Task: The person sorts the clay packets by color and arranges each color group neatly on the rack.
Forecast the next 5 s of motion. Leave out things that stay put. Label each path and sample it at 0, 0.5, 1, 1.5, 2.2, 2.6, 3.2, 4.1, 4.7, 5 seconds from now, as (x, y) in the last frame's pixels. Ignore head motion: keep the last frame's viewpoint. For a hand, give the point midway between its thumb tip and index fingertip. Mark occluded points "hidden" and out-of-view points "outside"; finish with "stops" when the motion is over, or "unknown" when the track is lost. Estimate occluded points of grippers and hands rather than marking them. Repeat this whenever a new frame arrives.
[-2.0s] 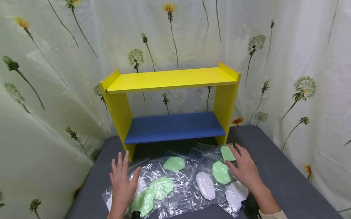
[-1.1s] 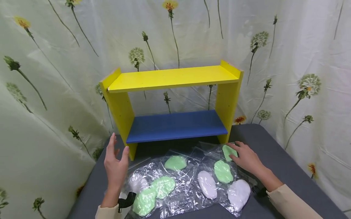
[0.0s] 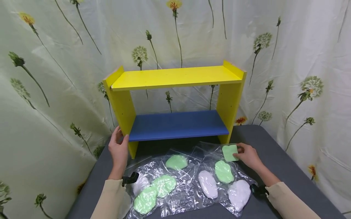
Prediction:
square green clay in clear bag: (230, 153) (230, 150) (230, 147) (230, 139) (226, 130) (227, 122) (223, 104) (219, 61) (217, 61) (218, 65)
right hand: (234, 150) (233, 147) (234, 142) (234, 134) (231, 130) (232, 122) (229, 101) (226, 52) (220, 55) (222, 61)

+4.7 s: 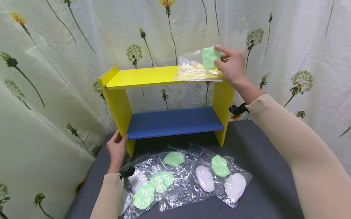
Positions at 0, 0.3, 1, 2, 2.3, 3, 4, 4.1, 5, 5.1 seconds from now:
square green clay in clear bag: (211, 58) (211, 62) (211, 70) (215, 70) stops
right hand: (214, 52) (215, 58) (219, 70) (220, 95) (217, 115) (218, 140) (216, 160) (216, 160) (217, 156) (217, 156)

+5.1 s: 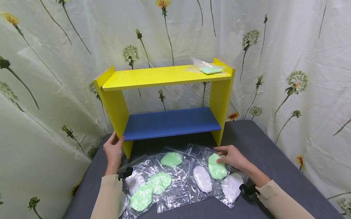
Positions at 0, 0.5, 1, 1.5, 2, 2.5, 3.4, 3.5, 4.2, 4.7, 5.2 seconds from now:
oval green clay in clear bag: (217, 167) (216, 165) (217, 159) (216, 152) (210, 141) (205, 137) (199, 125) (198, 123) (191, 103) (185, 81) (185, 66)
right hand: (214, 156) (214, 157) (215, 151) (215, 141) (213, 133) (209, 129) (202, 117) (201, 115) (196, 94) (193, 71) (193, 60)

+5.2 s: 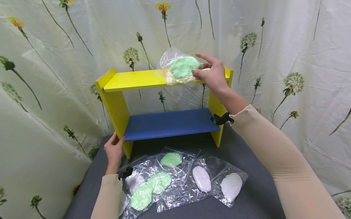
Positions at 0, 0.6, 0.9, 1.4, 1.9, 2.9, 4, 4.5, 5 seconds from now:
right hand: (192, 61) (190, 66) (193, 69) (194, 75) (196, 75) (201, 99) (172, 153) (158, 174) (157, 183)

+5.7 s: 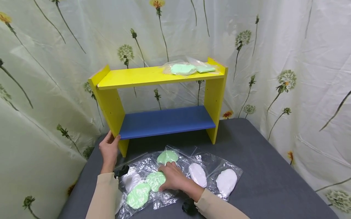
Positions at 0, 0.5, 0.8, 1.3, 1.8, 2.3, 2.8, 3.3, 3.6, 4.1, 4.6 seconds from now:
rounded green clay in clear bag: (156, 181) (160, 177) (164, 174) (168, 160) (166, 144) (162, 128) (157, 106) (155, 81) (156, 65) (159, 56) (162, 67)
right hand: (157, 183) (161, 179) (164, 172) (167, 157) (163, 140) (159, 128) (156, 108) (155, 84) (155, 68) (157, 56) (163, 63)

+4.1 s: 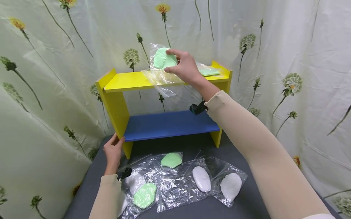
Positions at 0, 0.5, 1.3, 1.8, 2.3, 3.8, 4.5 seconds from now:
rounded green clay in clear bag: (164, 59) (167, 70) (169, 72) stops
right hand: (163, 60) (168, 66) (170, 62) (174, 72) (179, 88) (168, 146) (169, 155)

